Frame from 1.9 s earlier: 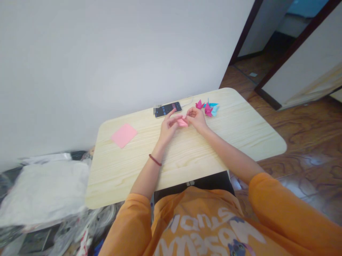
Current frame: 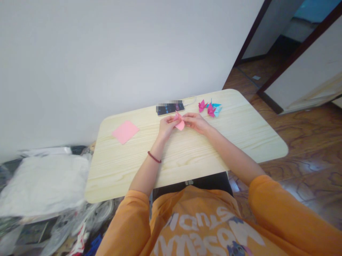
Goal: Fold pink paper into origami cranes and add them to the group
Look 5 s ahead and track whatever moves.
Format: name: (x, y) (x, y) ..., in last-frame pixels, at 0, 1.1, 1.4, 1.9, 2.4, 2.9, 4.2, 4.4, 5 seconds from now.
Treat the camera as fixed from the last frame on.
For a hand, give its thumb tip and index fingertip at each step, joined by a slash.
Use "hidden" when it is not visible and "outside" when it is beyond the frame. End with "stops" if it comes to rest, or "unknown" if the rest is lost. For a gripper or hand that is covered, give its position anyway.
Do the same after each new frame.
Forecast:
left hand: (182, 120)/(179, 119) (181, 120)/(180, 120) (182, 120)/(180, 120) (181, 122)/(180, 121) (183, 125)/(183, 124) (188, 124)/(184, 125) (185, 124)/(182, 124) stops

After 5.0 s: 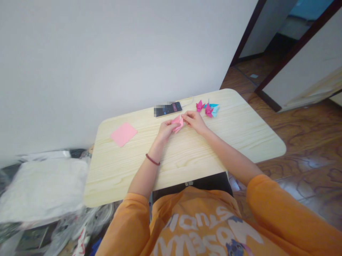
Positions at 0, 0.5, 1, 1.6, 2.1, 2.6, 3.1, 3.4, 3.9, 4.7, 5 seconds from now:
light pink origami crane: (178, 124) (175, 122) (176, 123) (178, 123) (175, 120) (171, 118) (170, 120) (177, 122) (180, 124) stops
left hand: (181, 124)/(179, 124) (179, 123)/(176, 120) (180, 124)/(176, 120) (181, 125)/(176, 120) (179, 122)/(172, 118) (175, 118)/(172, 118) (171, 119)/(164, 116) (173, 120)/(170, 117) (179, 118)/(179, 120) (182, 120)/(179, 120) (181, 121)/(178, 121)
right hand: (179, 115)/(184, 120) (177, 119)/(182, 122) (179, 119)/(182, 121) (180, 117)/(184, 119) (179, 122)/(183, 121) (176, 123)/(179, 125) (174, 126)/(177, 127) (181, 117)/(181, 119) stops

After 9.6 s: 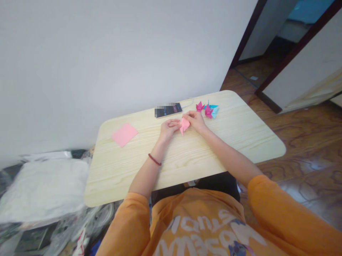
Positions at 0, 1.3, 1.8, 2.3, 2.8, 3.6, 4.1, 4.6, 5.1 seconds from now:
light pink origami crane: (184, 124) (185, 124) (183, 124) (184, 125) (185, 123) (183, 123) (185, 122) (177, 119) (177, 120)
left hand: (184, 125)/(179, 121) (184, 124)/(181, 120) (183, 124)/(179, 119) (183, 122)/(179, 121) (182, 123)/(179, 120) (181, 122)/(177, 121) (183, 122)/(180, 120) (179, 119)/(174, 118) (178, 119)/(170, 120)

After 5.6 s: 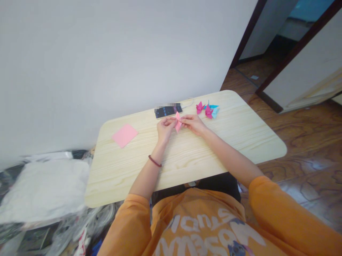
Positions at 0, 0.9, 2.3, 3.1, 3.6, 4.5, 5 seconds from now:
left hand: (179, 120)/(175, 119) (179, 120)/(175, 119) (178, 119)/(174, 118) (179, 120)/(177, 118) (179, 120)/(177, 118) (183, 126)/(181, 119) (183, 126)/(182, 119)

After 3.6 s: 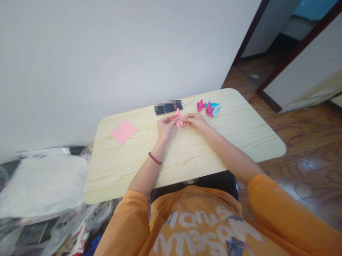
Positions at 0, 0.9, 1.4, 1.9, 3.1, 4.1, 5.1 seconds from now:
left hand: (179, 118)/(177, 115) (183, 123)/(181, 116) (183, 123)/(182, 117) (184, 122)/(181, 118) (182, 120)/(178, 117) (185, 124)/(182, 120) (178, 116)/(170, 117)

